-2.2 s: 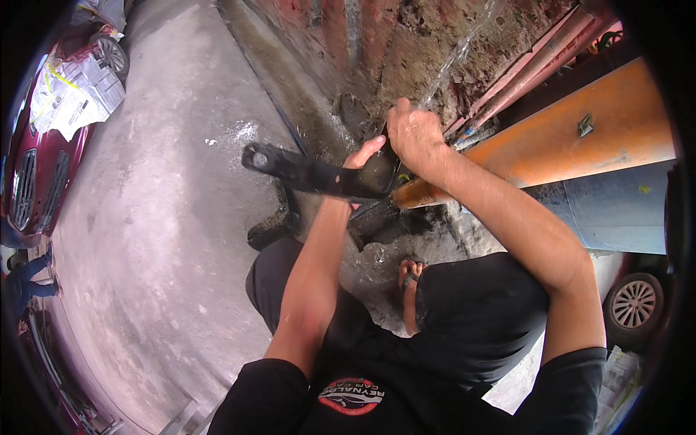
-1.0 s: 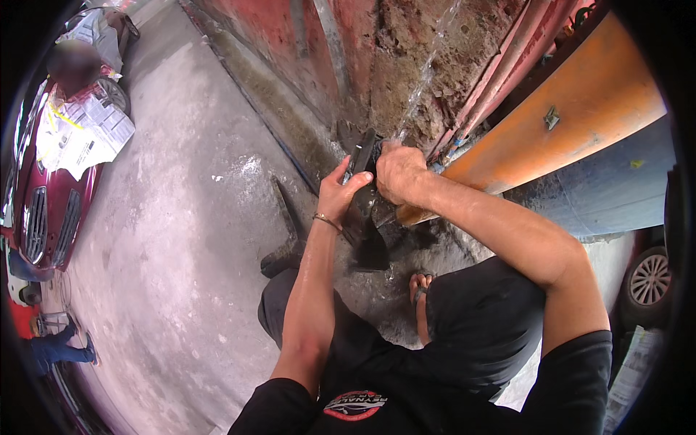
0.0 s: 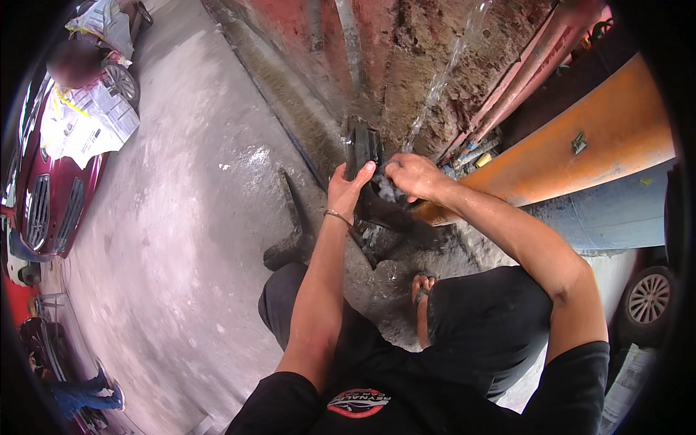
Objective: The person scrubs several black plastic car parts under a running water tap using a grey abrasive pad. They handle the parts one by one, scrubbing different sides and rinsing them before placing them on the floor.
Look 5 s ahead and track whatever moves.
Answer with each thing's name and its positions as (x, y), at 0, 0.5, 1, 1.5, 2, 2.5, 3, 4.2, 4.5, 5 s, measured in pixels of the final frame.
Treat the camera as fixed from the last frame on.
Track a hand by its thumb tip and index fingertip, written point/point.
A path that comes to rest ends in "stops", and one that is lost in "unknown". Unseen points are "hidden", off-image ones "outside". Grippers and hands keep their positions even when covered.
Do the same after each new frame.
black plastic L-shaped mud flap: (372, 190) (379, 182) (371, 196) (363, 199) (346, 169) (359, 113) (371, 128) (382, 138) (372, 127) (380, 130)
grey abrasive pad: (388, 189) (396, 157) (365, 153) (356, 160) (408, 195) (382, 169) (391, 135) (384, 173) (381, 183) (391, 168)
left hand: (371, 164)/(354, 159) (345, 162)/(372, 154) (330, 151)/(360, 151) (327, 143)/(360, 150) (319, 135)/(344, 160) (364, 132)/(345, 120) (369, 148)/(370, 143) (381, 157)/(374, 149) (368, 146)/(360, 135) (376, 153)/(372, 142)
right hand: (386, 172)/(391, 173) (395, 152)/(403, 148) (371, 158)/(374, 140) (364, 167)/(367, 148) (394, 181)/(411, 181) (374, 172)/(389, 178) (388, 142)/(397, 129) (399, 168)/(402, 146) (391, 192)/(391, 172) (396, 179)/(399, 157)

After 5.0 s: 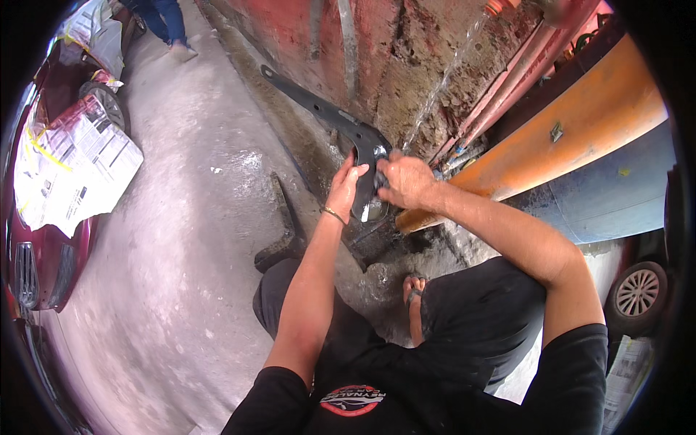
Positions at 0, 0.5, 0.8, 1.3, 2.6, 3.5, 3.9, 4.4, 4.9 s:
black plastic L-shaped mud flap: (367, 141) (369, 163) (362, 145) (386, 140) (356, 135) (364, 137) (380, 144) (374, 147) (361, 163)
grey abrasive pad: (381, 179) (379, 163) (377, 153) hidden hidden hidden hidden hidden hidden
left hand: (364, 167)/(360, 152) (384, 195)/(380, 187) (370, 167)/(372, 163) (382, 158)/(392, 160) (357, 148)/(385, 148) (362, 147)/(385, 151) (375, 155)/(406, 157) (365, 153)/(395, 157) (360, 157)/(376, 163)
right hand: (386, 190)/(388, 167) (388, 155)/(378, 144) (384, 167)/(384, 145) (404, 177)/(407, 158) (393, 185)/(390, 170) (394, 175)/(395, 161) (402, 154)/(404, 145) (399, 178)/(401, 163) (378, 163)/(378, 157)

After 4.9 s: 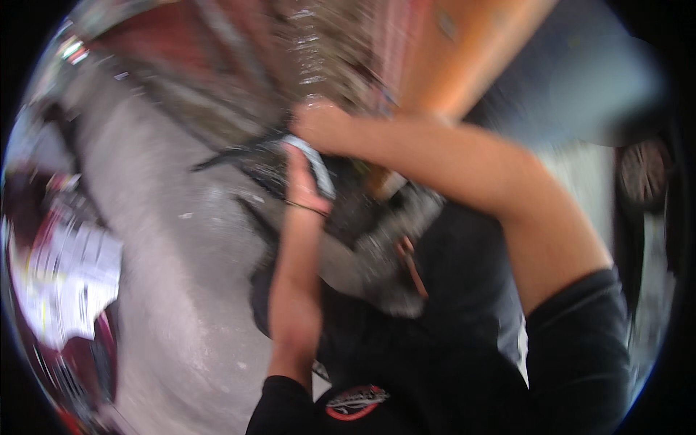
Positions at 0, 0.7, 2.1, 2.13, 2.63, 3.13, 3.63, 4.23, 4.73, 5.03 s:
black plastic L-shaped mud flap: (285, 147) (285, 116) (280, 129) (294, 129) (262, 126) (263, 131) (258, 126) (278, 105) (265, 109) (272, 107)
grey abrasive pad: hidden (314, 151) (288, 117) (287, 116) (283, 149) (293, 164) (273, 121) (330, 154) (308, 137) (301, 120)
left hand: (277, 143)/(303, 139) (269, 137)/(301, 125) (276, 141)/(322, 133) (284, 137)/(327, 131) (246, 150)/(281, 129) (247, 151)/(276, 129) (247, 141)/(274, 127) (277, 123)/(283, 115) (262, 126)/(266, 123) (272, 126)/(279, 122)
right hand: (304, 138)/(301, 132) (326, 163)/(316, 143) (305, 130)/(295, 115) (305, 118)/(296, 105) (303, 165)/(299, 146) (308, 173)/(292, 162) (294, 116)/(283, 97) (350, 160)/(341, 155) (323, 142)/(319, 139) (326, 130)/(308, 131)

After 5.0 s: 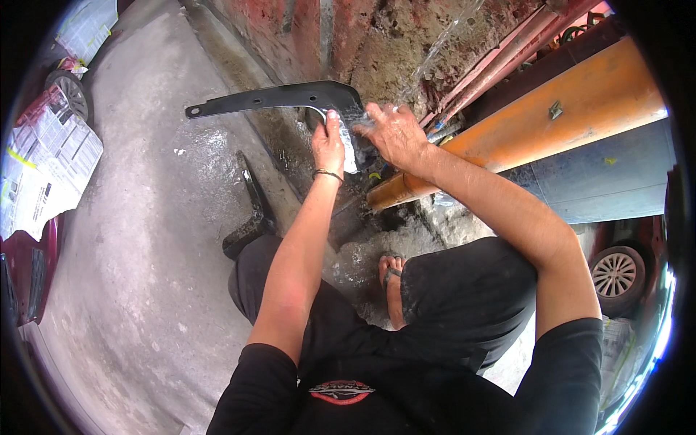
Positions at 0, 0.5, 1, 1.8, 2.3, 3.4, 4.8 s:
black plastic L-shaped mud flap: (337, 99) (331, 101) (349, 105) (348, 115) (347, 118) (352, 121) (357, 127)
grey abrasive pad: (361, 123) (359, 124) hidden hidden (373, 131) hidden hidden
left hand: (331, 114)/(335, 114) (316, 114)/(329, 117) (346, 124)/(356, 128) (339, 126)/(353, 127) (342, 133)/(359, 134) (341, 131)/(359, 133) (350, 135)/(367, 139)
right hand: (378, 142)/(362, 135) (372, 131)/(368, 118) (377, 111)/(370, 103) (388, 194)/(400, 181) (379, 149)/(374, 130) (382, 174)/(389, 169) (384, 116)/(380, 93)

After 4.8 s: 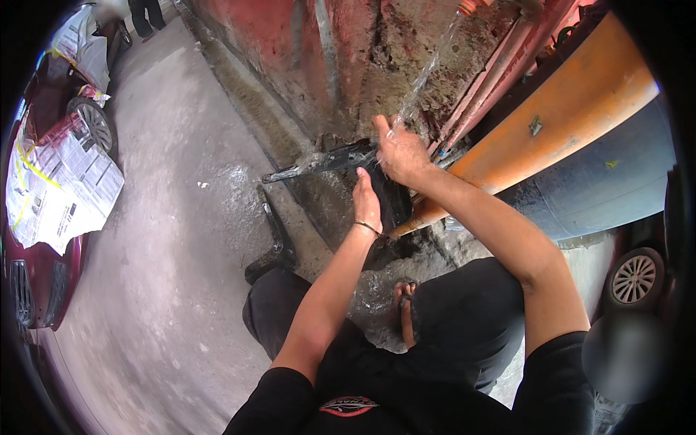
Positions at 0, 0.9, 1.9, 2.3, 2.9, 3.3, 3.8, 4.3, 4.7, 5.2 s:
black plastic L-shaped mud flap: (364, 159) (342, 158) (324, 163) (343, 172) (340, 174) (316, 175) (297, 163) (313, 180) (292, 207) (326, 171)
grey abrasive pad: hidden (335, 178) (352, 145) (350, 149) (346, 155) (343, 160) (343, 150) (373, 158) (364, 190) (352, 229)
left hand: (357, 168)/(374, 170) (355, 167)/(376, 166) (325, 163)/(340, 150) (351, 170)/(367, 167) (310, 166)/(328, 156) (323, 166)/(338, 155) (271, 166)/(303, 147) (288, 189)/(317, 178) (261, 196)/(299, 206) (319, 165)/(316, 159)
right hand: (386, 147)/(382, 126) (345, 190)/(334, 172) (343, 150)/(355, 150) (350, 148)/(373, 161) (343, 129)/(356, 132) (343, 176)/(345, 158) (338, 147)/(347, 161) (373, 143)/(381, 142) (350, 183)/(356, 171) (337, 194)/(343, 208)

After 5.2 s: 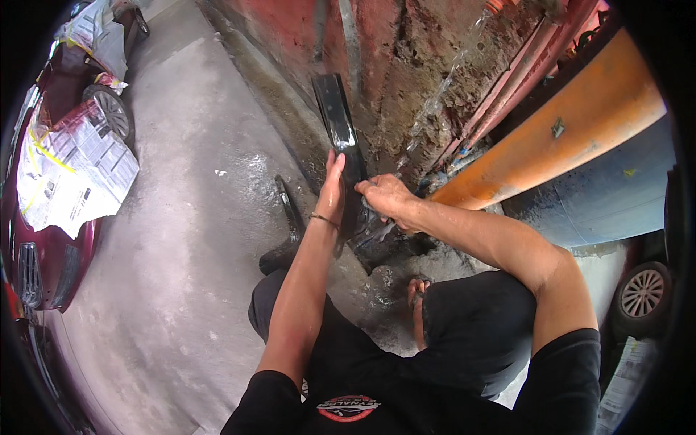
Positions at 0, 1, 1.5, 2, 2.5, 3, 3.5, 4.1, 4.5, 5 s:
black plastic L-shaped mud flap: (348, 163) (349, 208) (346, 161) (355, 174) (349, 185) (328, 195) (350, 188) (362, 205) (358, 204) (345, 189)
grey abrasive pad: (372, 223) (372, 201) (373, 190) (385, 137) (369, 145) (386, 218) (390, 187) (355, 191) (357, 182) (359, 181)
left hand: (341, 156)/(338, 150) (338, 176)/(359, 197) (344, 178)/(332, 175) (343, 185)/(367, 183) (327, 186)/(356, 183) (310, 205)/(338, 197) (330, 205)/(360, 195) (341, 210)/(365, 206) (336, 209)/(364, 205) (331, 203)/(356, 189)
right hand: (358, 186)/(364, 201) (399, 182)/(396, 177) (375, 193)/(384, 187) (377, 144)/(386, 135) (371, 156)/(375, 138) (379, 213)/(387, 201) (382, 195)/(393, 180) (377, 190)/(369, 180) (376, 189)/(367, 181) (364, 209)/(384, 193)

